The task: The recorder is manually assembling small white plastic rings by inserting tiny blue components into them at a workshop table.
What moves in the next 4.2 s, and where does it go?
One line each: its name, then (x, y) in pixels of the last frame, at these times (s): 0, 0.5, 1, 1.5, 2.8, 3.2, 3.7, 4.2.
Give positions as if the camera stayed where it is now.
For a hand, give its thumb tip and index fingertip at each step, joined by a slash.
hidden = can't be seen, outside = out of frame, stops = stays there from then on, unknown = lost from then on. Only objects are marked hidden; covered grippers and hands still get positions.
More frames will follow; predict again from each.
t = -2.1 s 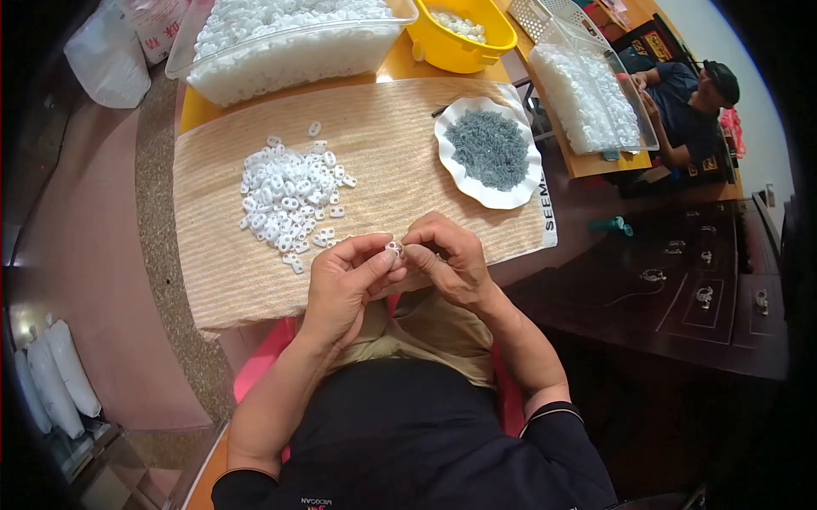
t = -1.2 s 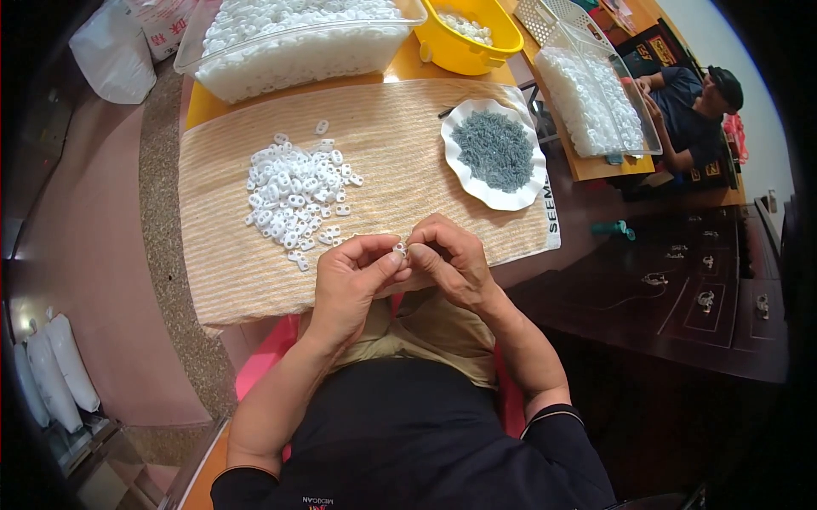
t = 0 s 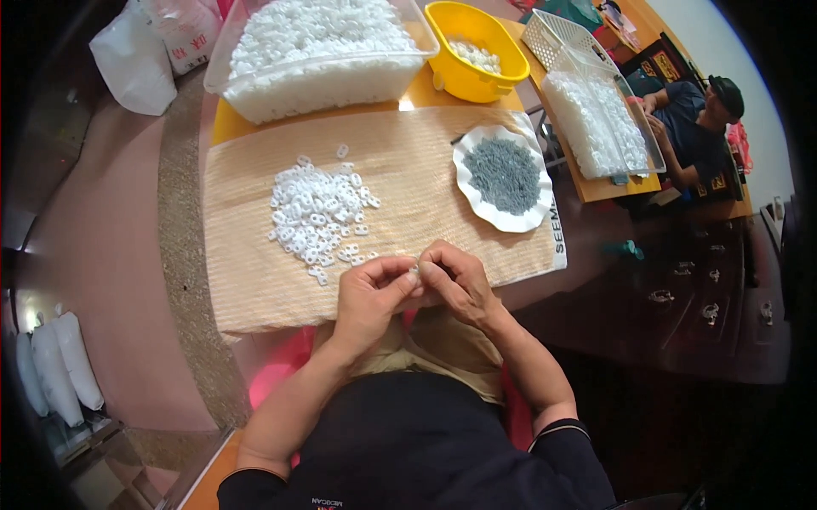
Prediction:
left hand: (414, 275)/(417, 264) (417, 276)/(420, 265) (412, 274)/(416, 263) (409, 271)/(411, 259) stops
right hand: (424, 267)/(424, 273) (423, 267)/(426, 271) (421, 266)/(417, 276) (424, 261)/(415, 266) (430, 251)/(416, 259) (428, 264)/(419, 255) (426, 268)/(420, 258) (423, 269)/(419, 260)

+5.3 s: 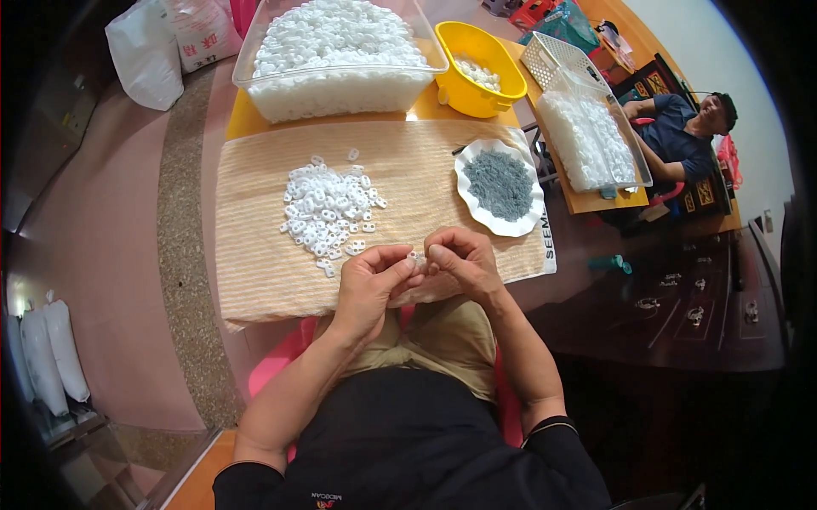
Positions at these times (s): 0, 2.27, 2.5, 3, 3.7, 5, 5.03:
white plastic ring base: (416, 258) (398, 249) (404, 252) (405, 253) (412, 257) (404, 252) (404, 252)
left hand: (410, 262)/(411, 252) (396, 256)/(394, 246) (400, 259)/(398, 247) (399, 257)/(399, 246) (408, 264)/(407, 250) (401, 259)/(400, 247) (402, 259)/(400, 247)
right hand: (430, 253)/(427, 252) (475, 217)/(485, 205) (445, 220)/(448, 207) (393, 217)/(389, 206) (371, 221)/(367, 214) (399, 167)/(396, 161) (403, 169)/(399, 163)

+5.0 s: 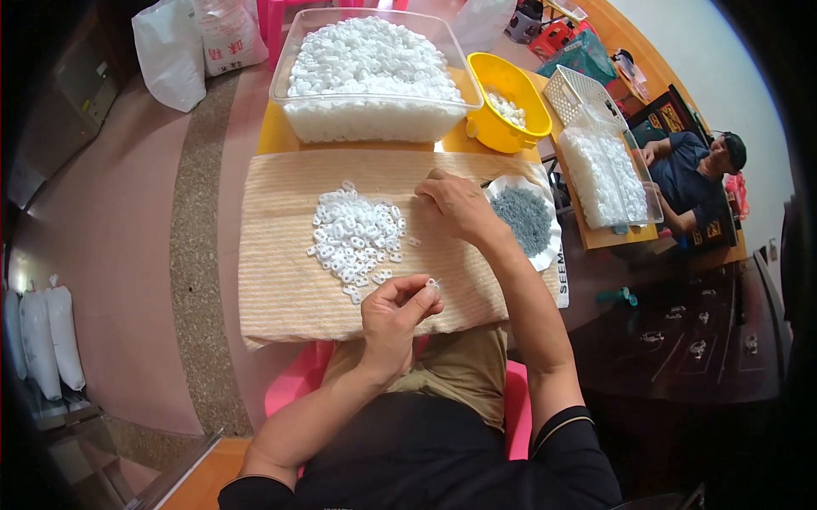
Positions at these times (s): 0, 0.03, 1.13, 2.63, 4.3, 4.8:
white plastic ring base: (431, 284) (431, 284) (411, 269) (418, 277) hidden (422, 281)
left hand: (429, 291)/(427, 279) (429, 291)/(427, 279) (408, 273)/(406, 264) (414, 281)/(411, 272) unknown
right hand: (428, 199)/(425, 193) (432, 200)/(427, 194) (432, 265)/(421, 251) (438, 276)/(425, 261) stops

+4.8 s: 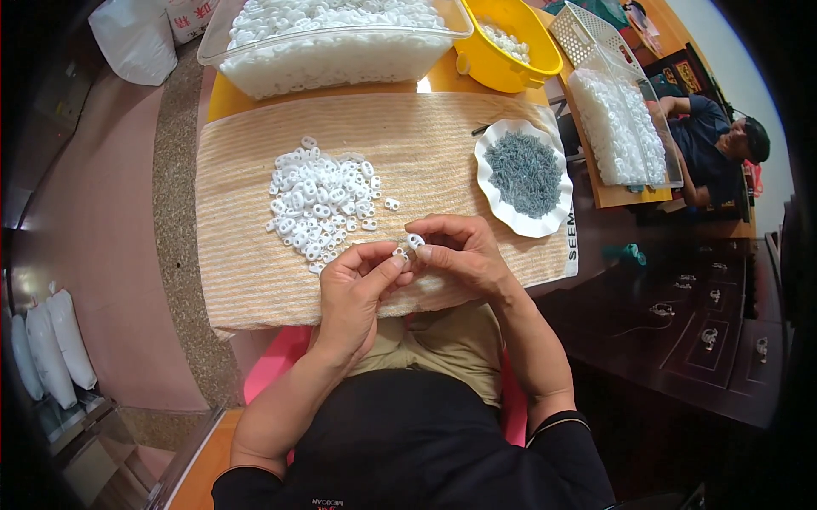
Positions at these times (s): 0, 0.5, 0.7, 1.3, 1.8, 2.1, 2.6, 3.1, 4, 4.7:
white plastic ring base: (401, 254) (400, 254) (400, 254) (400, 254) (400, 254) (400, 253) (401, 255) (404, 253) (416, 267) (415, 275)
white plastic ring cover: (415, 241) (414, 240) (414, 240) (414, 239) (412, 241) (411, 243) (408, 247) (409, 248) (419, 263) (416, 273)
right hand: (424, 252)/(409, 231) (423, 252)/(408, 231) (423, 251)/(408, 230) (423, 250)/(409, 230) (421, 252)/(407, 231) (422, 254)/(405, 232) (416, 257)/(403, 238) (417, 259)/(404, 239) (428, 276)/(413, 254) (419, 290)/(409, 265)

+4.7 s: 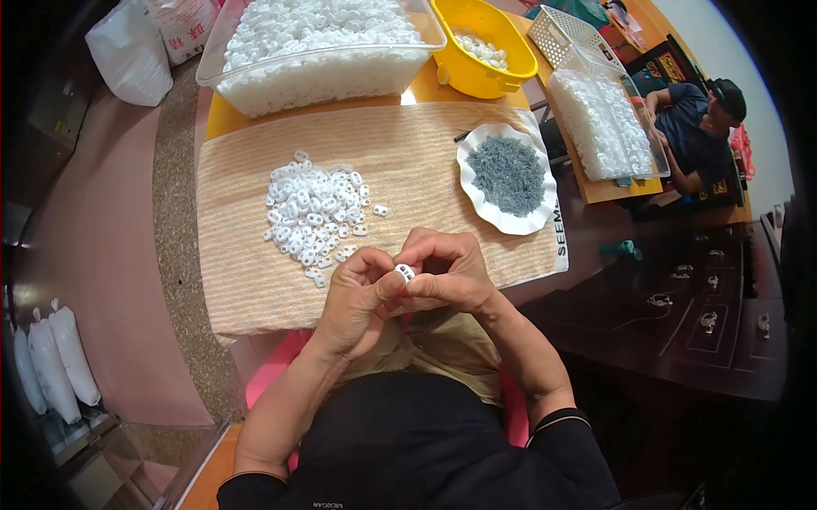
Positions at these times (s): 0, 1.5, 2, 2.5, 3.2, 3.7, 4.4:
white plastic ring base: (380, 210) (380, 210) (389, 228) (399, 247) (412, 262) (416, 266) hidden
left hand: (397, 276)/(389, 268) (402, 260)/(407, 253) (402, 262)/(405, 253) (393, 255)/(393, 242) (408, 267)/(412, 252) (408, 266)/(418, 257) (418, 276)/(420, 263)
right hand: (408, 288)/(398, 265) (468, 108)/(467, 95) (389, 215)/(392, 204) (406, 256)/(398, 244) (488, 221)/(492, 210) stops

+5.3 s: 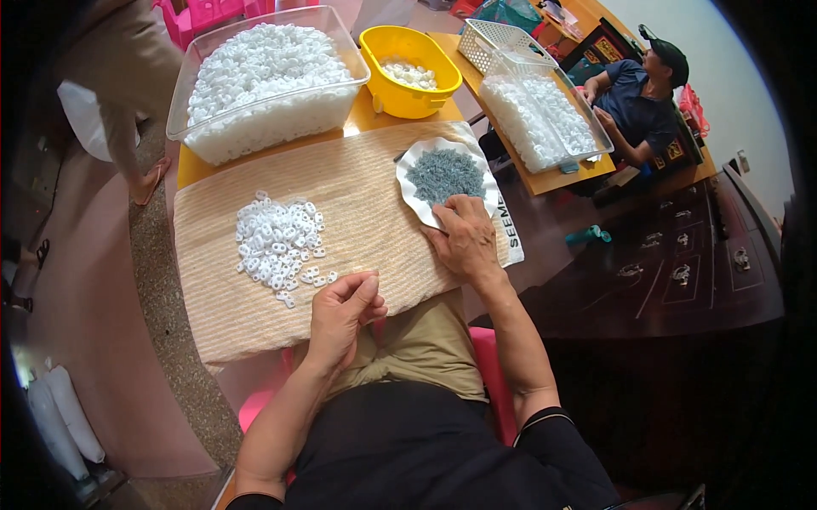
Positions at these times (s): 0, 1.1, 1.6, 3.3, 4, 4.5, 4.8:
right hand: (432, 229)/(439, 211) (434, 231)/(443, 212) (430, 231)/(440, 215) (382, 279)/(380, 275) (381, 288)/(375, 283) (383, 274)/(379, 273) (382, 276)/(379, 277)

